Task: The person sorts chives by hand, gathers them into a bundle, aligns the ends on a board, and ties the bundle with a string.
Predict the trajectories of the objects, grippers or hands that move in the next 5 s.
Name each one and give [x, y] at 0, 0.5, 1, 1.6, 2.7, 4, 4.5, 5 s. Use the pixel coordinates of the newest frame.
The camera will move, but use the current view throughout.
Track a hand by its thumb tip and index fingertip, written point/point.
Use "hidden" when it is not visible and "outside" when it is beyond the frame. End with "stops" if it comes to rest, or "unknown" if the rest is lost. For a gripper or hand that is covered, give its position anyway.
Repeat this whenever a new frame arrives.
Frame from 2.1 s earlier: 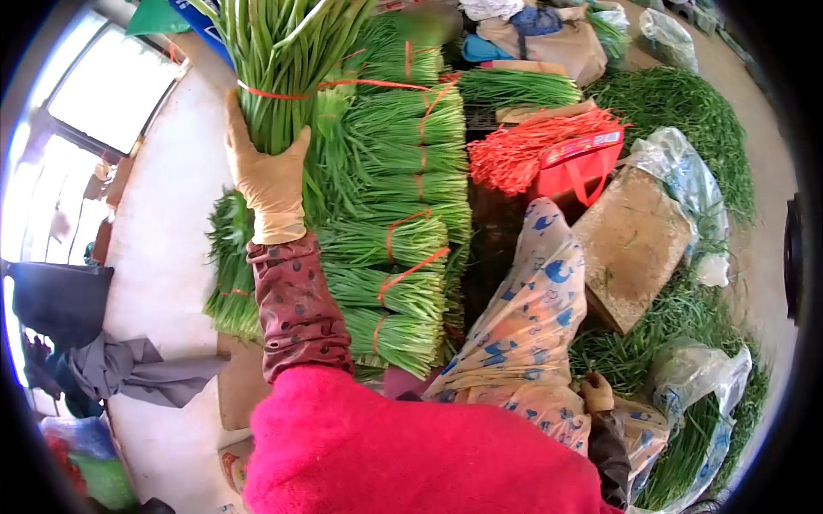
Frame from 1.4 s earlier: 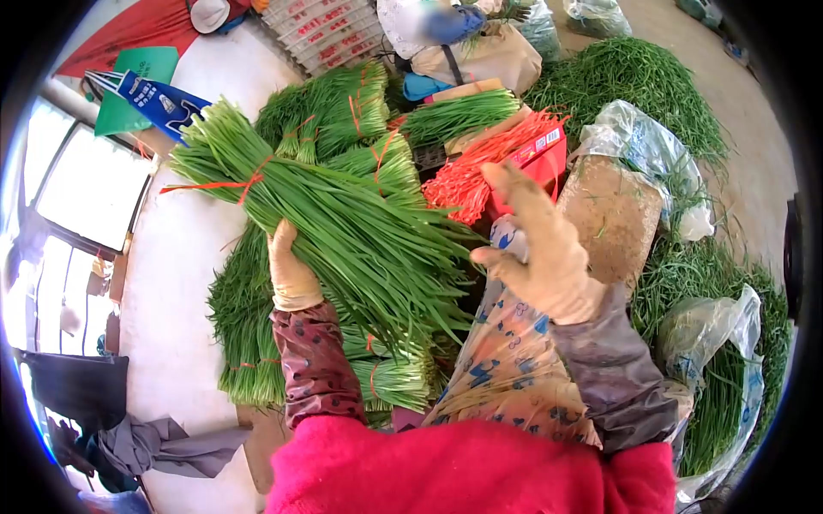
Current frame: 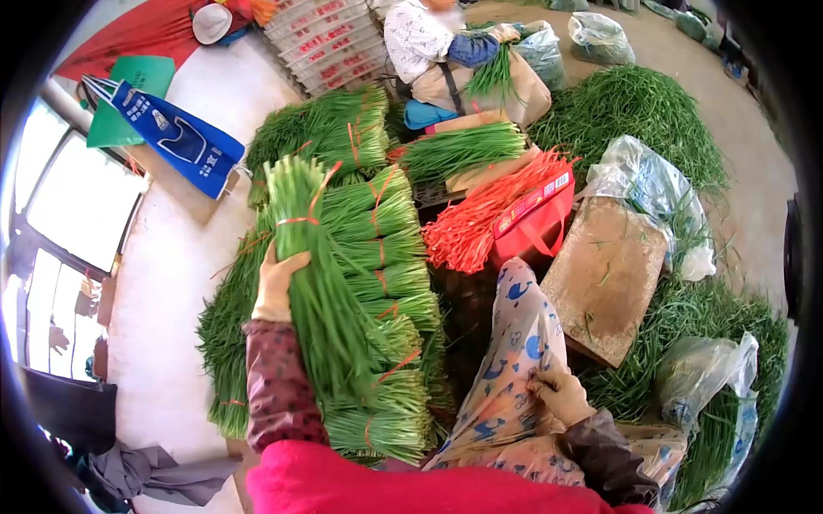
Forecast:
large chive bundle tied with red string: [316, 270] [374, 230] [389, 229] hidden hidden hidden hidden hidden
untied bunch of chives: hidden hidden hidden [711, 438] [711, 438] [724, 447] [733, 435] [743, 418]
left hand: [305, 254]/[292, 233] [366, 201]/[344, 188] [384, 209]/[354, 194] [527, 241]/[507, 197] [694, 310]/[706, 288] [719, 458]/[737, 448] unknown
right hand: [537, 387]/[537, 378] [560, 409]/[563, 406] [570, 433]/[573, 432] [569, 437]/[583, 409] [719, 475]/[723, 473] unknown

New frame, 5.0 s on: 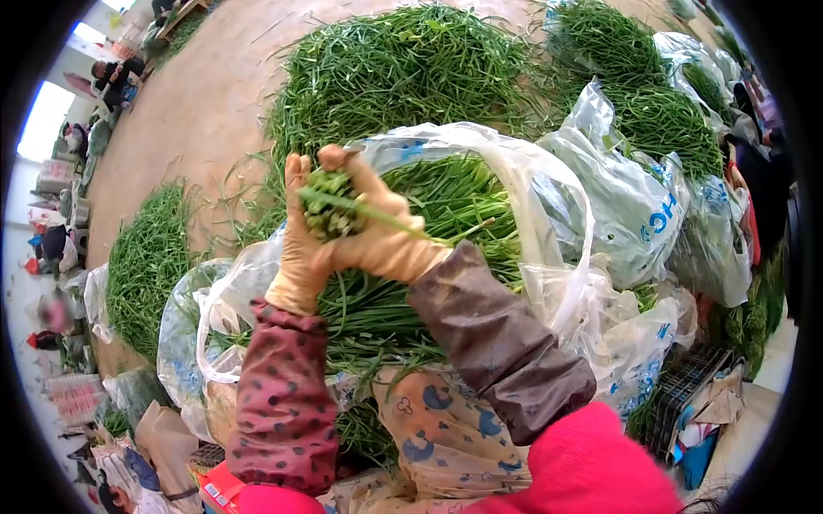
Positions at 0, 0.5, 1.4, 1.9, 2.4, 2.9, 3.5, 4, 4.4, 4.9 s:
untied bunch of chives: [332, 216] [348, 234] [200, 502] outside [228, 474] [251, 485] [220, 478] outside outside outside
left hand: [296, 173]/[325, 155] [339, 354]/[295, 304] [324, 510]/[321, 471] outside/[240, 505] outside/[258, 510] [261, 498]/[249, 478] outside/[279, 513] outside outside outside
right hand: [316, 249]/[327, 160] [319, 207]/[323, 183] outside outside outside/[211, 501] outside/[220, 498] outside/[205, 502] outside outside [294, 467]/[285, 458]

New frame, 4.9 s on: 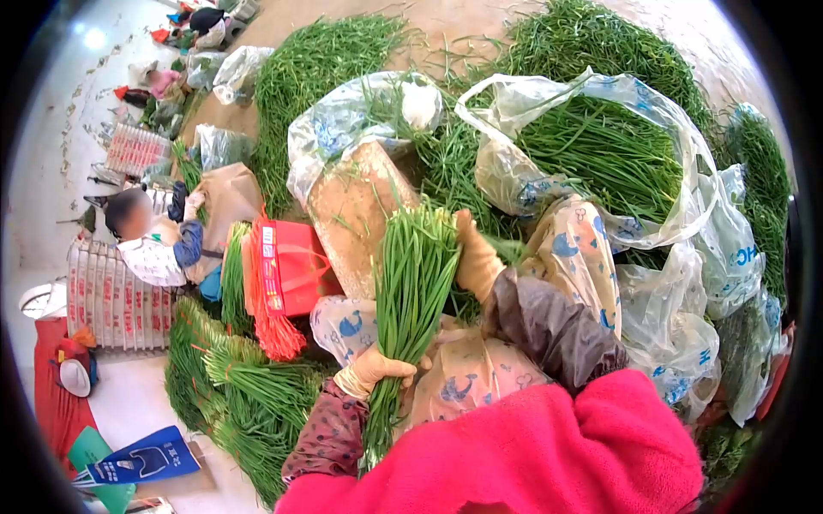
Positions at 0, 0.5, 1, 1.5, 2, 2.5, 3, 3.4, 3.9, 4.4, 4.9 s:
untied bunch of chives: [406, 315] [397, 360] [382, 373] [391, 373] [403, 386] [388, 350] [388, 354] [386, 356] [376, 352] [375, 340] [371, 337]
left hand: [414, 371]/[426, 339] [392, 416]/[410, 399] [382, 421]/[392, 415] [386, 427]/[401, 415] [396, 421]/[404, 398] [341, 389]/[360, 348] [344, 381]/[361, 349] [344, 376]/[365, 347] [340, 371]/[355, 339] [345, 376]/[344, 343] [370, 392]/[370, 372]
right hand: [458, 214]/[434, 214] [496, 193]/[486, 195] [435, 280]/[439, 271] [407, 297]/[398, 292] [375, 393]/[365, 370] [464, 324]/[443, 296] [478, 280]/[468, 276] [417, 305]/[399, 289] [431, 228]/[431, 224] [440, 282]/[415, 262] [395, 239]/[395, 229]

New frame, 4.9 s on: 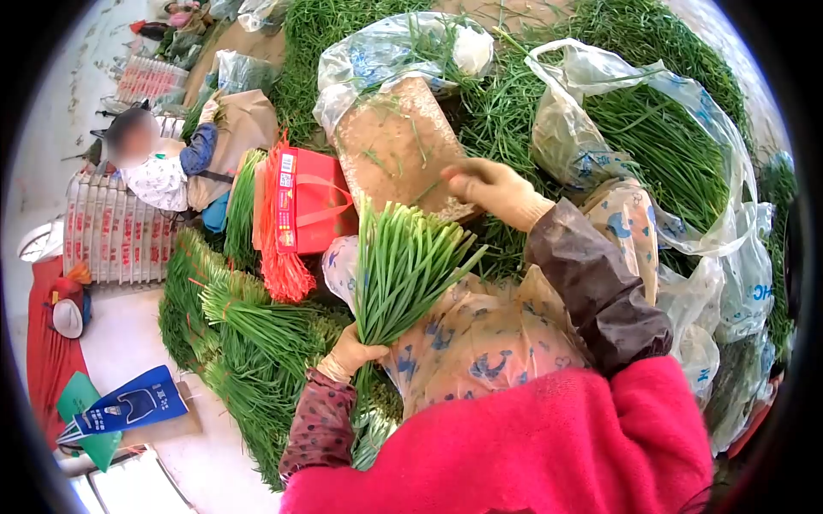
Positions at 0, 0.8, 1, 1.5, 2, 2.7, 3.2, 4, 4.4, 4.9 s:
untied bunch of chives: [396, 289] [407, 284] [400, 282] [393, 282] [396, 278] [399, 274] [409, 274] [451, 294] [454, 303] [471, 312]
left hand: [388, 352]/[390, 328] [391, 347]/[398, 325] [387, 346]/[396, 323] [383, 346]/[397, 322] [388, 344]/[397, 321] [398, 339]/[401, 323] [396, 343]/[404, 320] [427, 352]/[409, 301] [416, 335]/[413, 251] [467, 353]/[476, 304]
right hand: [453, 182]/[449, 171] [438, 168]/[422, 173] [479, 112]/[467, 106] [459, 148]/[460, 145] [455, 162]/[456, 159] [424, 208]/[417, 184] [433, 172]/[428, 166] [487, 186]/[431, 203] [485, 183]/[425, 219] [486, 246]/[478, 235]

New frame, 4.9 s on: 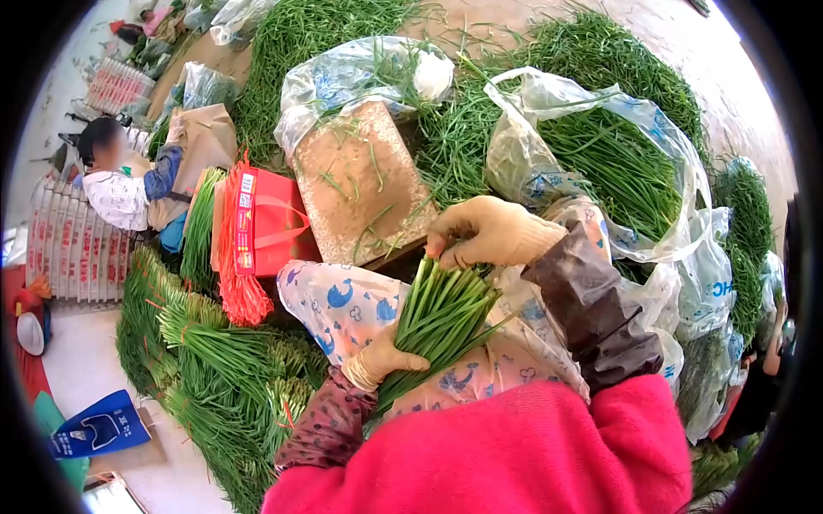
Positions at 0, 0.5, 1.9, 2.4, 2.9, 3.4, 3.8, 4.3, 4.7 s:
untied bunch of chives: [433, 328] [429, 328] [419, 334] [414, 330] [402, 329] [400, 335] [414, 329] [399, 314] [403, 314]
left hand: [431, 368]/[437, 321] [424, 372]/[429, 321] [414, 373]/[417, 329] [411, 366]/[415, 325] [393, 363]/[399, 324] [387, 362]/[396, 331] [411, 356]/[408, 324] [392, 345]/[404, 308] [422, 360]/[403, 310]
right hand: [447, 263]/[438, 253] [432, 262]/[422, 251] [513, 58]/[513, 54] [464, 269]/[459, 254] [495, 224]/[486, 176] [588, 341]/[589, 332] [575, 315]/[583, 313] [528, 317]/[507, 271] [432, 289]/[400, 225]

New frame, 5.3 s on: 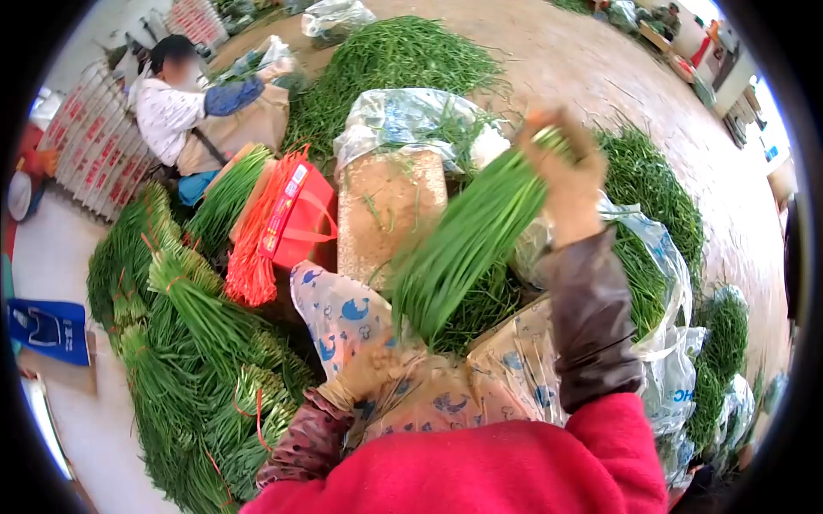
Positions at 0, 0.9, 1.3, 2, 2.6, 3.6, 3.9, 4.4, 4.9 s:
untied bunch of chives: [473, 225] [377, 306] [418, 288] [500, 251] [447, 257] [476, 202] [431, 178] [443, 205] [445, 204]
single red tying string: hidden hidden hidden [246, 276] [194, 295] [399, 211] [402, 222] [399, 195] [399, 221]
left hand: [406, 370]/[396, 330] [378, 306]/[369, 282] [281, 306]/[268, 294] [243, 284]/[235, 277] [151, 305]/[150, 282] [382, 162]/[388, 148] [405, 231]/[404, 212] [410, 262]/[399, 235] [403, 297]/[399, 269]
right hand: [515, 147]/[526, 119] [389, 359]/[391, 274] [395, 293]/[391, 264] [472, 243]/[481, 214] [440, 266]/[445, 231] [469, 199]/[487, 170] [439, 183]/[438, 149] [402, 202]/[397, 189] [604, 291]/[612, 271]

